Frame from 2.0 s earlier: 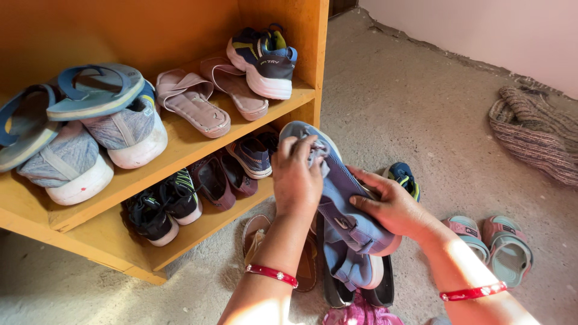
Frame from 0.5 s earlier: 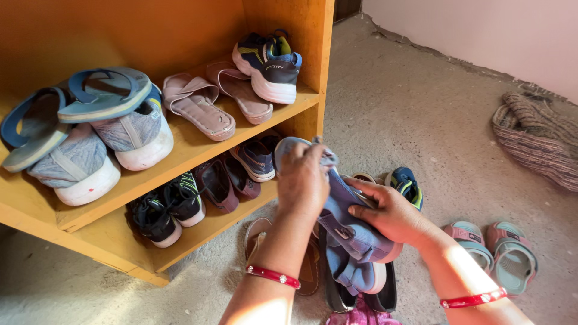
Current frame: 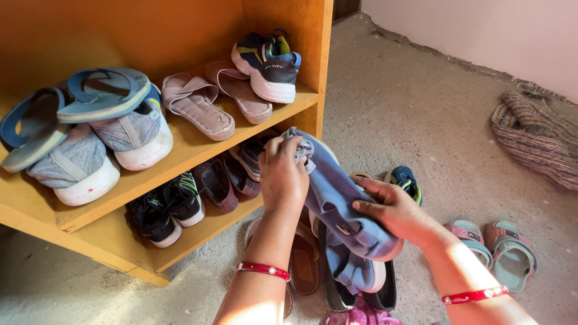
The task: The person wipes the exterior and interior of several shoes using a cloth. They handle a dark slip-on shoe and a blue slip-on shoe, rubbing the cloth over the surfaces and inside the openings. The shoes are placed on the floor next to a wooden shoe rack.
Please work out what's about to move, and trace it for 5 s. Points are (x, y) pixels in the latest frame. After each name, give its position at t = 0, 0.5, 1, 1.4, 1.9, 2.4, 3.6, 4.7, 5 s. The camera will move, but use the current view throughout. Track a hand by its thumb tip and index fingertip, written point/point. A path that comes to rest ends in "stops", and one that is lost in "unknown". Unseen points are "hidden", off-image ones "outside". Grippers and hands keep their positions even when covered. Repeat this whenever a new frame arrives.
blue slip-on shoe: (343, 200) (359, 177) (368, 175) (367, 188) (364, 194) (364, 189) (387, 170) (396, 171) (405, 165)
small grey cloth: (303, 151) (344, 163) (355, 172) (352, 186) (356, 181) (356, 176) (362, 173) (361, 168) (400, 183)
left hand: (305, 161)/(301, 142) (342, 173)/(336, 156) (352, 183)/(348, 167) (359, 193)/(351, 181) (364, 184)/(353, 171) (357, 183)/(353, 165) (365, 176)/(356, 166) (367, 172)/(358, 152) (391, 203)/(403, 180)
right hand: (353, 205)/(345, 181) (372, 178)/(360, 168) (381, 179)/(374, 167) (377, 189)/(378, 179) (370, 194)/(372, 182) (370, 187)/(363, 177) (396, 178)/(388, 170) (397, 178)/(381, 169) (401, 172)/(399, 165)

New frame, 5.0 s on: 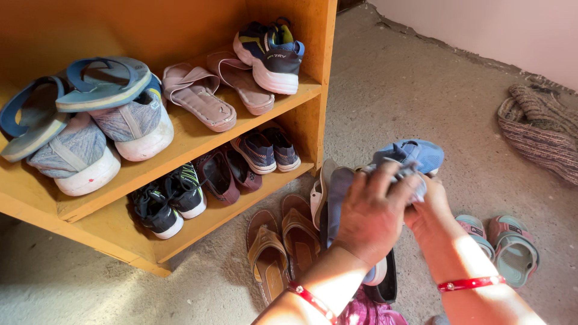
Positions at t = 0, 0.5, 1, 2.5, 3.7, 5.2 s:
blue slip-on shoe: (411, 161) (414, 162) (411, 161) (356, 174) (336, 179) (358, 199)
small grey cloth: (406, 179) (405, 177) (399, 174) (361, 156) (319, 142) (351, 152)
left hand: (397, 199)/(410, 176) (397, 194)/(407, 176) (393, 189)/(399, 172) (361, 164)/(357, 145) (334, 156)/(308, 131) (348, 164)/(354, 147)
right hand: (406, 168)/(405, 161) (412, 159)/(403, 156) (413, 160)/(397, 157) (369, 187)/(382, 162) (352, 204)/(356, 153) (365, 202)/(365, 165)

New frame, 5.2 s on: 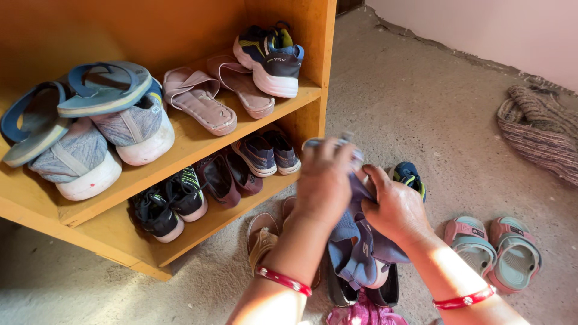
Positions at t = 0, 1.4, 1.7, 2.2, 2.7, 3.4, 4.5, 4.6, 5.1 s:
blue slip-on shoe: (358, 200) (361, 197) (382, 184) (379, 193) (332, 213) (313, 193) (316, 208) stops
blue slip-on shoe: (358, 262) (358, 262) (358, 262) (358, 262) (358, 262) (347, 201) stops
small grey cloth: (350, 153) (335, 144) (366, 172) (360, 193) (330, 197) (323, 197) (324, 210) stops
left hand: (347, 165)/(353, 149) (332, 160)/(335, 136) (365, 182)/(363, 163) (363, 199)/(356, 184) (335, 211)/(323, 191) (322, 208)/(317, 193) (331, 221)/(319, 206) (333, 222)/(320, 208) (326, 222)/(318, 210)
right hand: (364, 203)/(364, 167) (367, 193)/(360, 168) (392, 178)/(391, 161) (388, 186)/(391, 175) (340, 204)/(337, 196) (324, 217)/(321, 204) (342, 219)/(340, 214) (342, 219)/(340, 214) (331, 228)/(337, 211)

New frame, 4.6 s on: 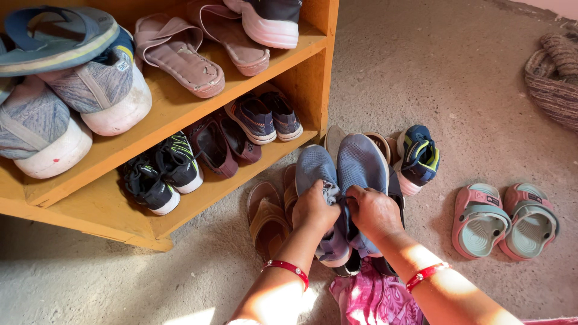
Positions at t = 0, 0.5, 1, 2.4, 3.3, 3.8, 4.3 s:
blue slip-on shoe: (320, 188) (318, 185) (318, 186) (320, 196) (320, 191) (333, 154) (359, 112)
blue slip-on shoe: (363, 185) (364, 188) (364, 190) (365, 191) (364, 185) (424, 158) hidden
left hand: (339, 204)/(325, 188) (331, 203)/(322, 189) (332, 200)/(315, 191) (321, 231)/(318, 226) (344, 205)/(339, 194) (367, 180)/(365, 160) (423, 141)/(416, 115)
right hand: (349, 200)/(348, 195) (337, 210)/(343, 191) (335, 209)/(340, 198) (341, 206)/(342, 202) (351, 196)/(346, 187) (374, 164)/(371, 149) (428, 127)/(410, 100)

